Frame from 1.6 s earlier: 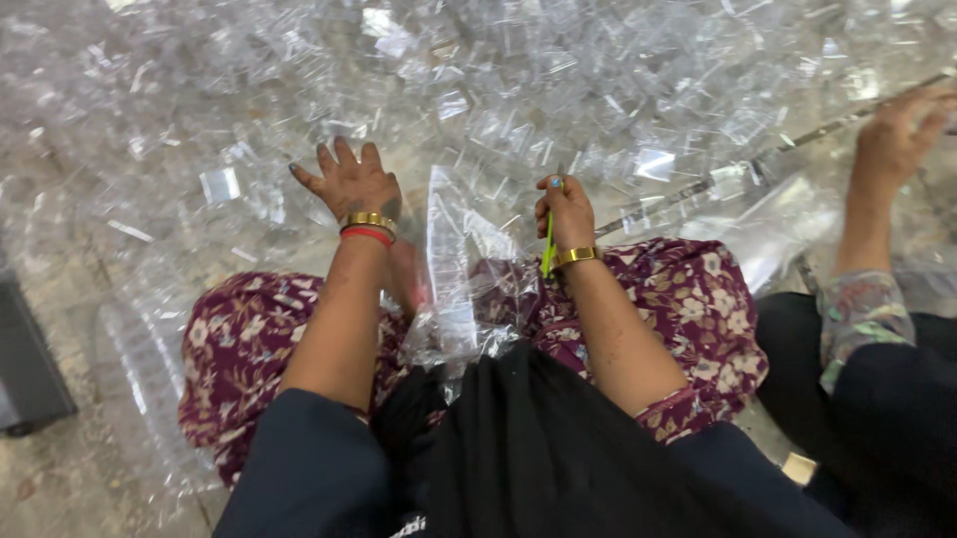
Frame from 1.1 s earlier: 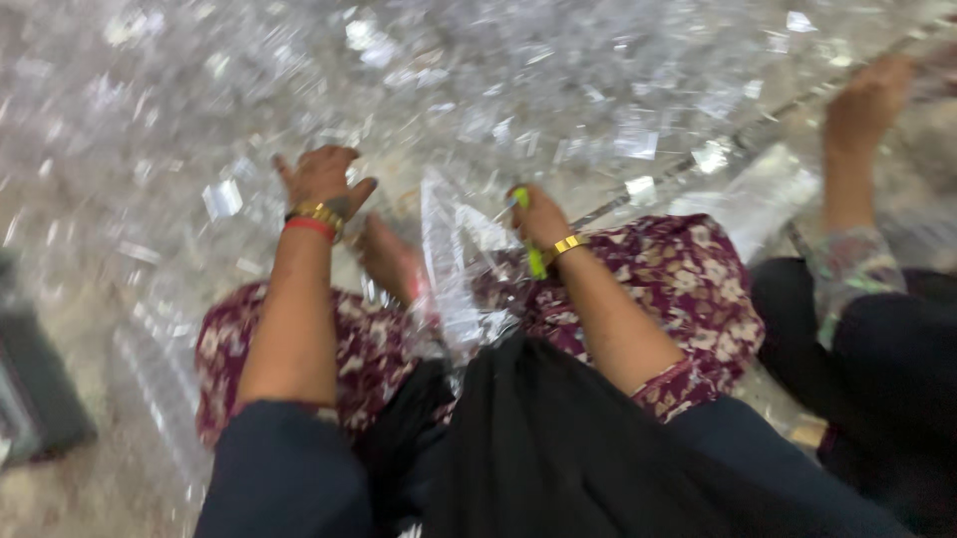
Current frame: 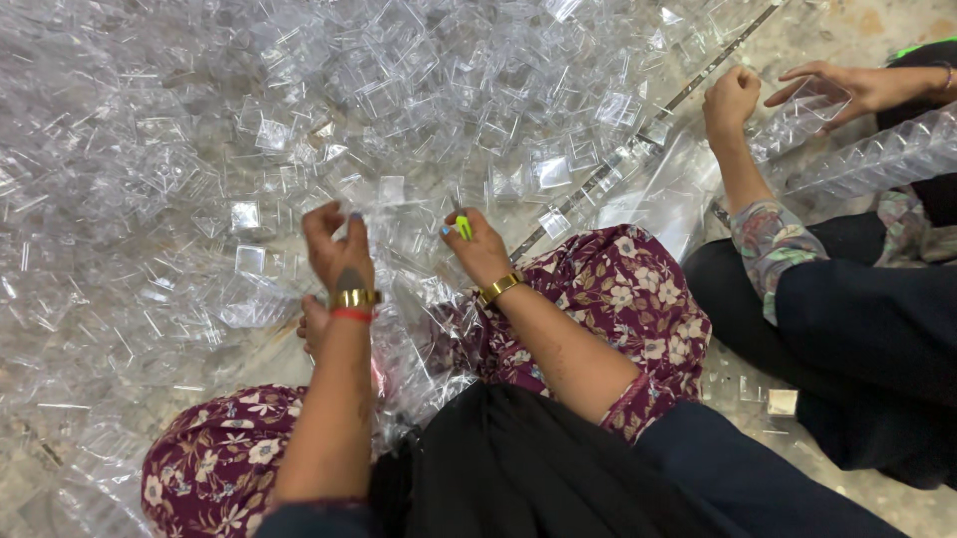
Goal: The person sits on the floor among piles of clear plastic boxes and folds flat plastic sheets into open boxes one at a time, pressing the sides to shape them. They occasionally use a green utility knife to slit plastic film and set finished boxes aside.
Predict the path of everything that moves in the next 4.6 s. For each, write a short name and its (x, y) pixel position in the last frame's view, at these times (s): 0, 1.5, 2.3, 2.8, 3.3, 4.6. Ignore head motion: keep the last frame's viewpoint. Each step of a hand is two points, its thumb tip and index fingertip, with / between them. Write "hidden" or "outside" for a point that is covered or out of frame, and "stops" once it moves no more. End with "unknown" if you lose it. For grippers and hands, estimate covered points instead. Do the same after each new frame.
green utility knife: (464, 226) (471, 306) (472, 309) (467, 323) (469, 314) (446, 344)
clear plastic folding box: (386, 218) (434, 290) (436, 292) (423, 301) (358, 305) (400, 346)
left hand: (357, 217)/(336, 202) (408, 289)/(407, 282) (413, 296)/(409, 277) (384, 299)/(400, 276) (348, 306)/(331, 289) (381, 370)/(395, 300)
right hand: (444, 231)/(452, 222) (449, 333)/(454, 279) (449, 331)/(456, 279) (438, 349)/(452, 291) (438, 345)/(454, 291) (412, 376)/(415, 314)

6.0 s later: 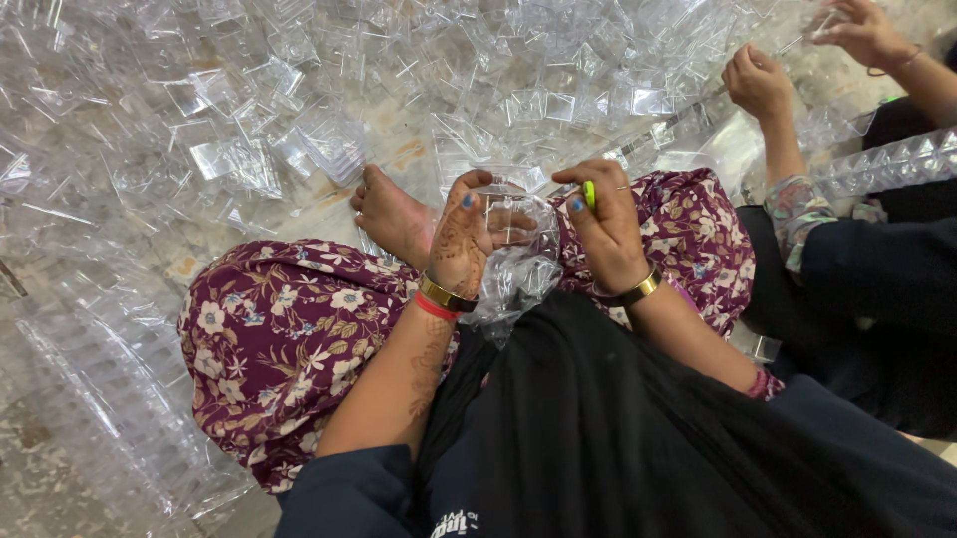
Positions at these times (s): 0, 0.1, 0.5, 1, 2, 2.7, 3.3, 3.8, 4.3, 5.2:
green utility knife: (589, 194) (587, 197) (556, 205) (558, 200) (542, 211) (579, 261) (577, 205) (575, 235) (577, 217) (566, 222)
clear plastic folding box: (516, 209) (515, 208) (515, 214) (521, 222) (518, 217) (525, 222) (523, 220) (522, 217) (524, 212) (519, 243)
left hand: (470, 195)/(489, 174) (470, 197)/(483, 170) (472, 199)/(496, 162) (477, 198)/(510, 169) (479, 206)/(502, 185) (496, 223)/(511, 175) (532, 258)/(516, 175) (547, 270)/(500, 158) (533, 257)/(499, 163) (473, 222)/(533, 198)
right hand: (571, 201)/(563, 175) (571, 197)/(559, 176) (561, 212)/(554, 200) (557, 204)/(561, 194) (548, 216)/(547, 208) (566, 246)/(557, 225) (549, 264)/(568, 187) (550, 245)/(585, 235) (550, 243)/(579, 217) (544, 273)/(557, 213)

